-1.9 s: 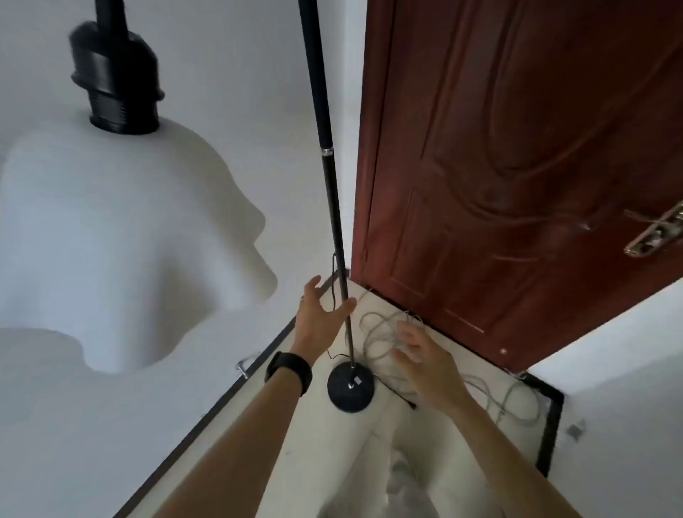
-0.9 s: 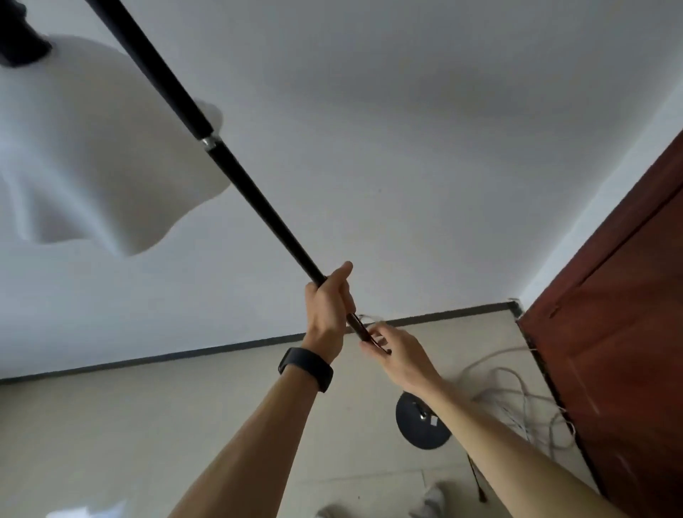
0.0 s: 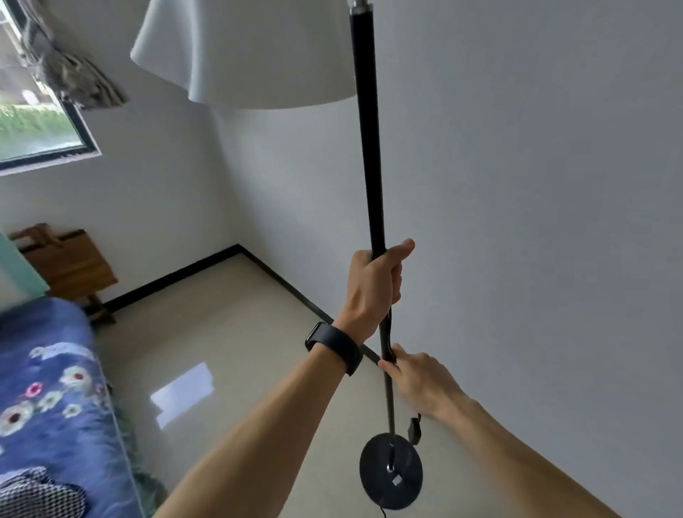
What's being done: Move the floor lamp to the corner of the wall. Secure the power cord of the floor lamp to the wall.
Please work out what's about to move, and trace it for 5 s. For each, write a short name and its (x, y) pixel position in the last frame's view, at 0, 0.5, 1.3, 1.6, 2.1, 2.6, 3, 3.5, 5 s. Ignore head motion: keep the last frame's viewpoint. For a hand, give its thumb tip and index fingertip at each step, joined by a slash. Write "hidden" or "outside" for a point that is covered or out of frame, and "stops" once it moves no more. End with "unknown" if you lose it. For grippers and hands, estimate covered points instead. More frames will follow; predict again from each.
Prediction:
black floor lamp with white shade: (376, 219) (251, 162) (169, 138) (170, 143) (180, 136) (187, 137) (195, 138) (191, 135) (216, 213)
black power cord with switch and plug: (415, 427) (301, 296) (227, 233) (231, 197) (235, 176) (221, 173) (223, 176) (224, 176) (242, 211)
left hand: (410, 247)/(380, 278) (273, 180)/(253, 191) (180, 144)/(172, 154) (177, 147)/(184, 153) (184, 136)/(188, 145) (189, 135)/(191, 141) (198, 136)/(197, 139) (191, 129)/(193, 137) (234, 188)/(237, 195)
right hand: (384, 358)/(388, 361) (273, 265)/(281, 269) (208, 200)/(209, 209) (226, 165)/(221, 176) (217, 161)/(228, 165) (215, 157)/(218, 163) (218, 160)/(222, 167) (217, 159)/(218, 167) (241, 214)/(240, 218)

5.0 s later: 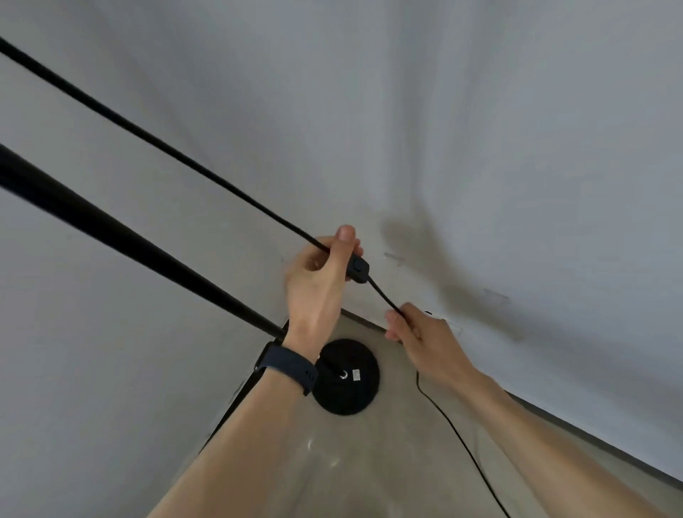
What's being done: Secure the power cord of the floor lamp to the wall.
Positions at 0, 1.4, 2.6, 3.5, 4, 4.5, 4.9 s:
black power cord with switch and plug: (382, 294) (394, 263) (432, 289) (483, 302) (501, 303) (509, 300) (510, 283)
left hand: (349, 221)/(360, 244) (371, 253)/(374, 252) (377, 255)/(387, 261) (466, 292)/(469, 296) (467, 287)/(471, 298) (474, 291)/(472, 298) (482, 327)/(490, 329)
right hand: (388, 311)/(392, 333) (415, 281)/(410, 291) (449, 321)/(451, 338) (511, 307)/(517, 315) (531, 317)/(534, 326) (520, 337)/(512, 355) (495, 379)/(491, 387)

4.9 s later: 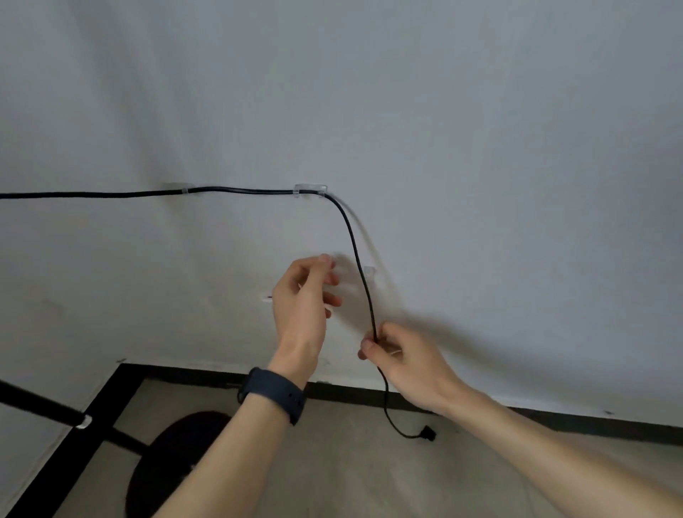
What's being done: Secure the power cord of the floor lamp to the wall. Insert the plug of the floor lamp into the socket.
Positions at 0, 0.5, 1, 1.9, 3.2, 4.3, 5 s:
black power cord with switch and plug: (339, 206) (335, 205) (344, 209) (362, 204) (395, 257) stops
left hand: (320, 258)/(333, 265) (362, 259)/(359, 264) (329, 276)/(336, 285) (322, 393)/(323, 393) (304, 377)/(303, 381) (304, 355)/(303, 358) (303, 357)/(292, 360)
right hand: (364, 340)/(363, 352) (382, 314)/(376, 342) (387, 314)/(372, 339) (358, 318)/(349, 337) (332, 356)/(328, 369) (344, 355)/(335, 367) (342, 357)/(334, 371)

